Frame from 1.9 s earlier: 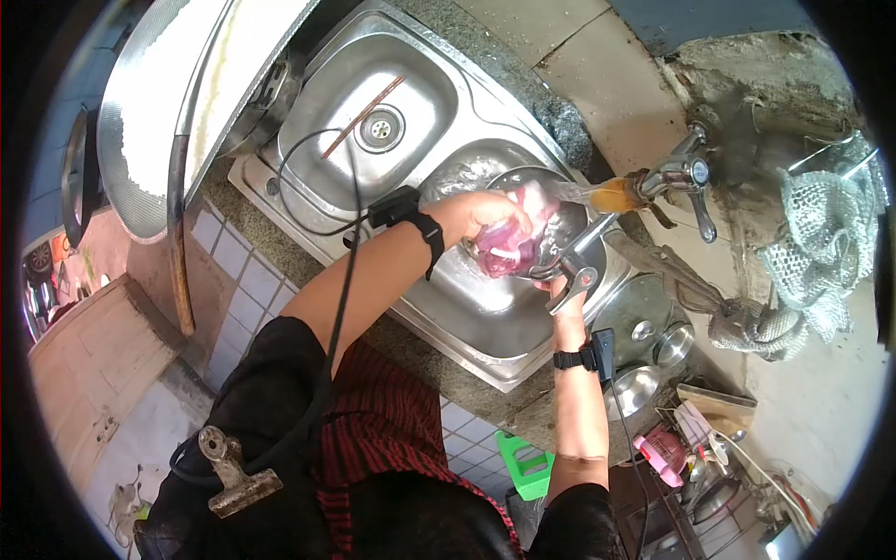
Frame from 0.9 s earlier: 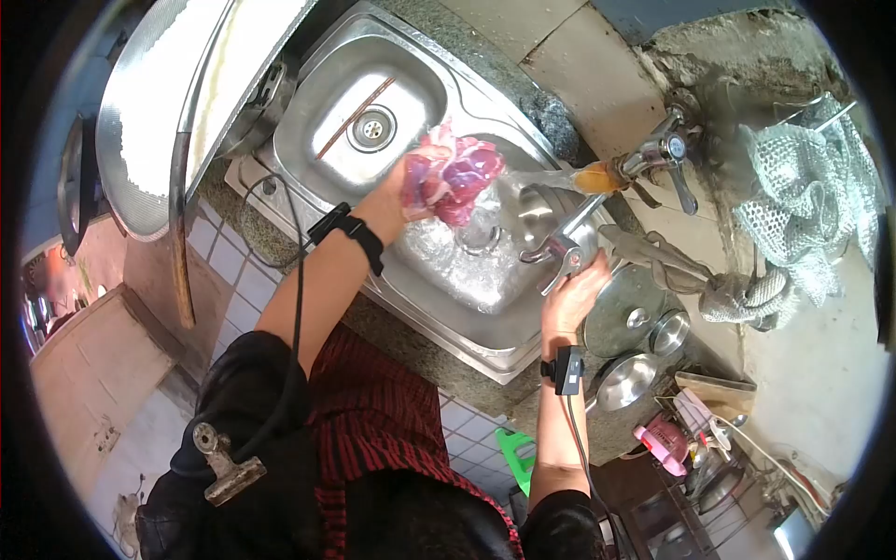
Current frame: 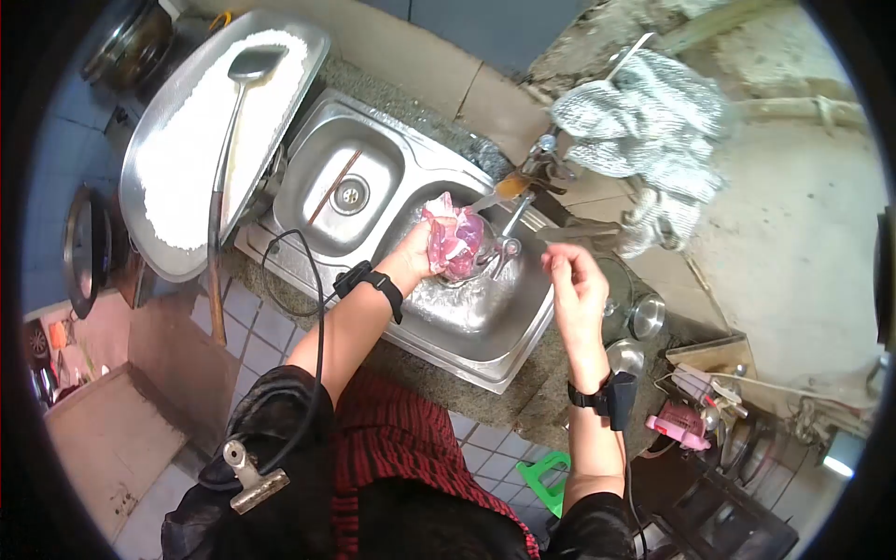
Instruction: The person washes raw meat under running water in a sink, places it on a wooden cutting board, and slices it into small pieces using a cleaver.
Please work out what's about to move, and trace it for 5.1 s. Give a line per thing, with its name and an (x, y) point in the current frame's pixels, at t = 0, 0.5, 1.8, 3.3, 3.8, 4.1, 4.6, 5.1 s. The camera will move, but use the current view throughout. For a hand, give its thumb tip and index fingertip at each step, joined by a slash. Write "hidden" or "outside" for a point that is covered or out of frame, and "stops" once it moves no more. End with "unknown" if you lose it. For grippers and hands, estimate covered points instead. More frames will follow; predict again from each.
large piece of raw meat with white fat: (455, 237) (419, 229) (418, 321) outside outside outside outside outside
chrome faucet lever: (556, 158) (543, 144) hidden hidden hidden hidden hidden hidden
left hand: (456, 217)/(470, 211) (416, 201)/(438, 185) (420, 331)/(421, 328) outside outside outside outside outside
right hand: (557, 257)/(551, 250) (541, 136)/(553, 145) outside/(464, 559) outside outside outside outside outside

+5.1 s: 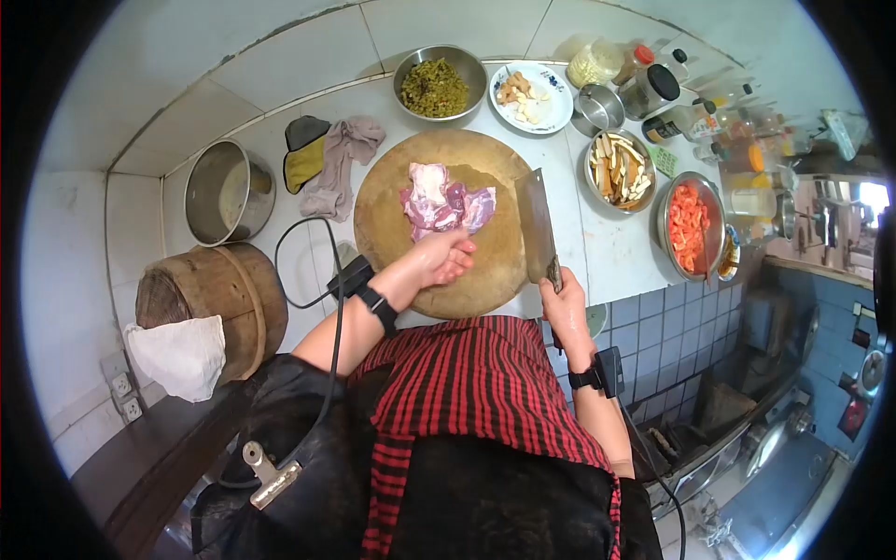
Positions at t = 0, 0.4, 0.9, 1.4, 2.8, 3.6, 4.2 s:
large piece of raw meat with white fat: (431, 200) (438, 191) (427, 205) (405, 200) stops
cleaver with wooden handle: (538, 231) (537, 234) (534, 233) (535, 232) (523, 230) (512, 222) (526, 215)
left hand: (459, 226)/(469, 247) (462, 229)/(453, 174) (434, 220)/(429, 198) (470, 213)/(467, 203) (482, 208)/(481, 205) (482, 212)/(481, 209) (462, 220)/(463, 212)
right hand: (544, 279)/(546, 278) (543, 283)/(546, 279) (541, 285)/(545, 279) (539, 285)/(543, 280) (534, 271)/(532, 282) (531, 262)/(533, 273) (539, 256)/(538, 268)

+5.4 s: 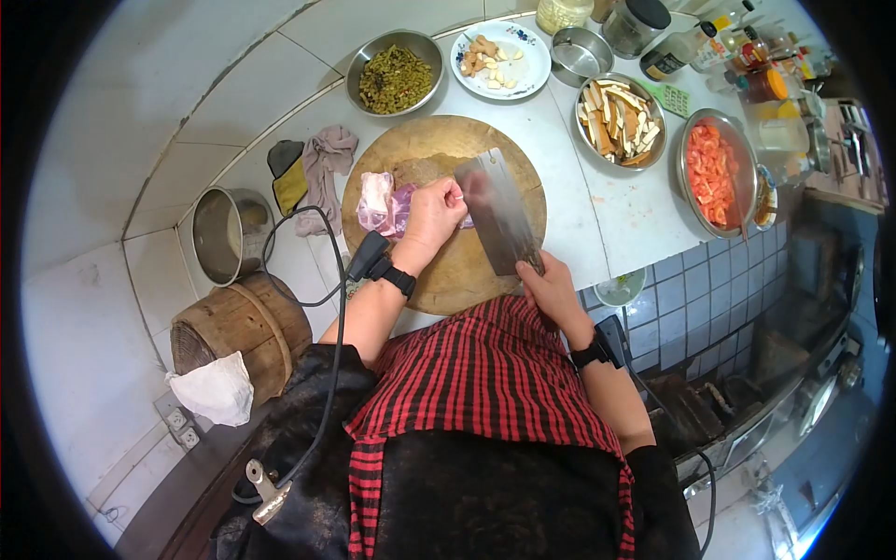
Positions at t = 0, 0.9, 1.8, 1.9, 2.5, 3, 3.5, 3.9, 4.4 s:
small piece of lean raw meat: (466, 214) (466, 202) (462, 218) (461, 216) (452, 207) (453, 205) (453, 203) (447, 212) hidden
cleaver with wooden handle: (498, 216) (514, 205) (497, 225) (490, 215) (487, 195) (500, 228) (506, 234) (495, 240) (479, 242)
left hand: (459, 201)/(455, 199) (446, 213)/(447, 203) (453, 207)/(449, 205) (451, 209)/(447, 207) (443, 229)/(439, 227) (451, 222)/(443, 224) (454, 229)/(448, 227) (448, 229)/(441, 229) (440, 234)/(437, 233)
right hand: (520, 263)/(523, 272) (536, 253)/(538, 261) (523, 270)/(525, 278) (517, 259)/(521, 268) (507, 239)/(512, 249) (525, 276)/(528, 284) (530, 283)/(533, 291) (525, 286)/(529, 295) (508, 284)/(515, 293)

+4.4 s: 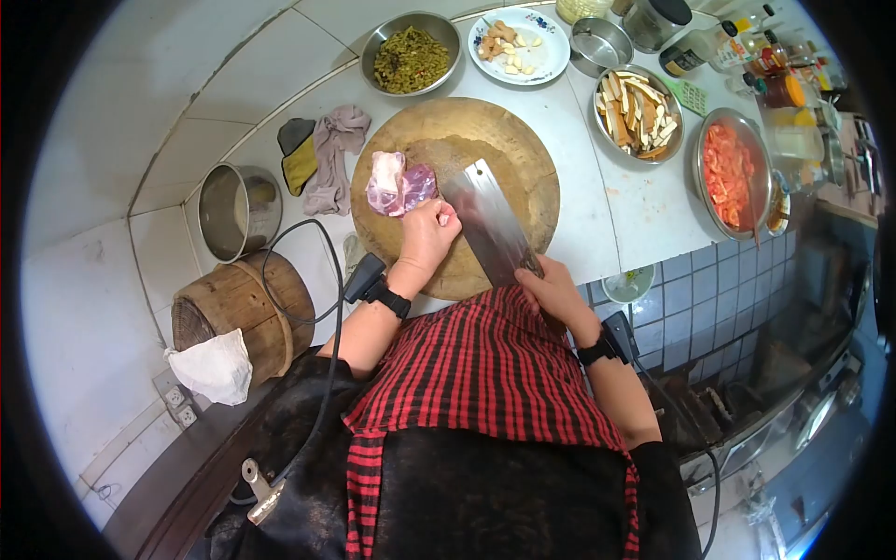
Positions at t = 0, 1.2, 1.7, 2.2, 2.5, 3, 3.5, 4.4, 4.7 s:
small piece of lean raw meat: hidden (458, 205) (448, 220) (447, 217) (446, 215) (457, 209) (462, 222) hidden hidden
cleaver with wooden handle: (490, 227) (504, 220) (482, 220) (473, 220) (494, 232) (517, 242) (565, 223) (617, 237) (618, 230)
small scrap of pale meat sinew: hidden hidden hidden hidden (434, 231) (448, 205) (466, 169) (568, 131) (567, 144)
left hand: (451, 216)/(447, 216) (446, 198)/(440, 197) (438, 200)/(435, 200) (444, 233)/(440, 230) (423, 242)/(425, 239) (444, 215)/(438, 210) (465, 161)/(470, 163) (565, 133)/(567, 127) (560, 142)/(569, 140)
right hand: (518, 271)/(524, 281) (528, 269)/(528, 274) (508, 265)/(512, 273) (503, 265)/(509, 274) (524, 280)/(528, 288) (537, 296)/(539, 302) (573, 278)/(575, 287) (612, 292)/(612, 295) (617, 285)/(616, 287)

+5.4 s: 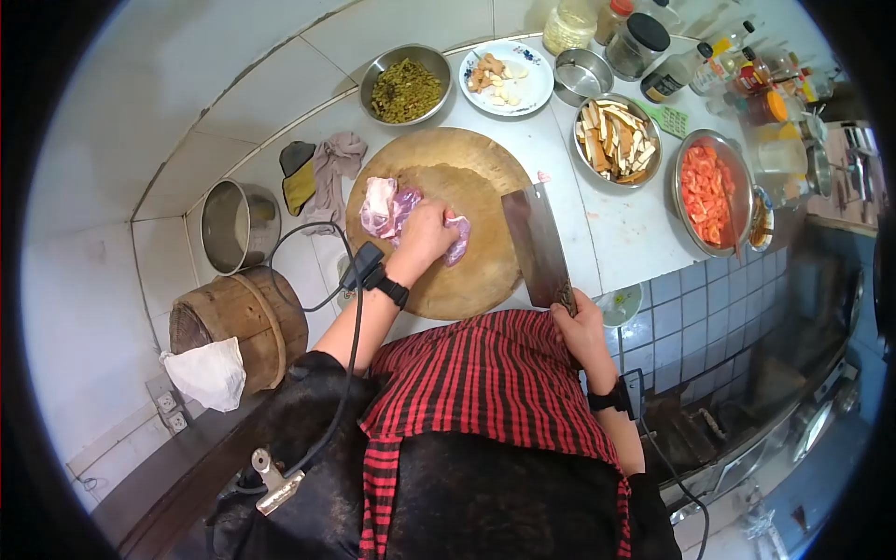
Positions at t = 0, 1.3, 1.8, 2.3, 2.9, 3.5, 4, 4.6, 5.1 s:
small piece of lean raw meat: (456, 238) (471, 209) stops
cleaver with wooden handle: (538, 249) (494, 250) (492, 256) (483, 261) (510, 293) (506, 274) (478, 265) (524, 301) (587, 270)
left hand: (452, 228)/(447, 217) (458, 237)/(457, 234) (461, 236)/(459, 236) (464, 241)/(459, 241) (450, 251)/(447, 248) (458, 233)/(453, 230) (454, 240)/(451, 238) (451, 231)/(447, 231) (547, 175)/(541, 171)
right hand: (555, 305)/(555, 305) (516, 303)/(521, 297) (511, 310)/(516, 304) (501, 315)/(511, 314) (530, 342)/(536, 337) (530, 327)/(536, 325) (496, 319)/(508, 316) (546, 352)/(554, 351) (578, 327)/(579, 324)

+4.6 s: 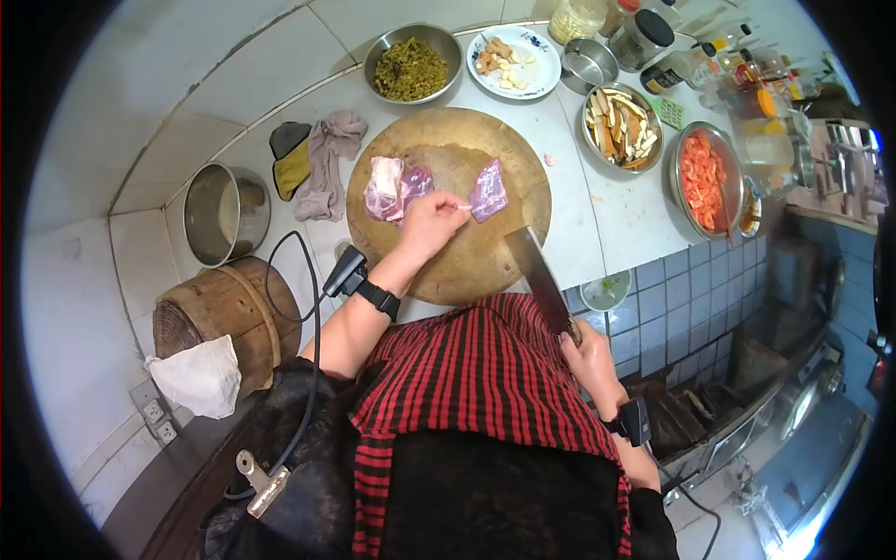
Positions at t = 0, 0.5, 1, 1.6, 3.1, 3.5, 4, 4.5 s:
small piece of lean raw meat: (489, 192) (489, 192) (489, 192) (504, 203) (495, 183) (490, 187) (502, 188) (489, 185)
cleaver with wooden handle: (540, 283) (597, 251) (598, 228) (553, 222) (554, 214) (536, 216) (545, 215) (526, 221)
left hand: (466, 212)/(461, 212) (557, 158)/(551, 155) (522, 134)/(517, 128) (484, 198)/(487, 192) (487, 182)/(481, 185) (472, 194)/(472, 198) (489, 184)/(483, 182) (484, 189)/(477, 188)
right hand: (566, 333)/(572, 332) (592, 307)/(591, 305) (603, 284)/(601, 288) (561, 280)/(561, 269) (562, 275)/(558, 272) (549, 269)/(548, 277) (553, 268)/(549, 274) (540, 271)/(537, 279)

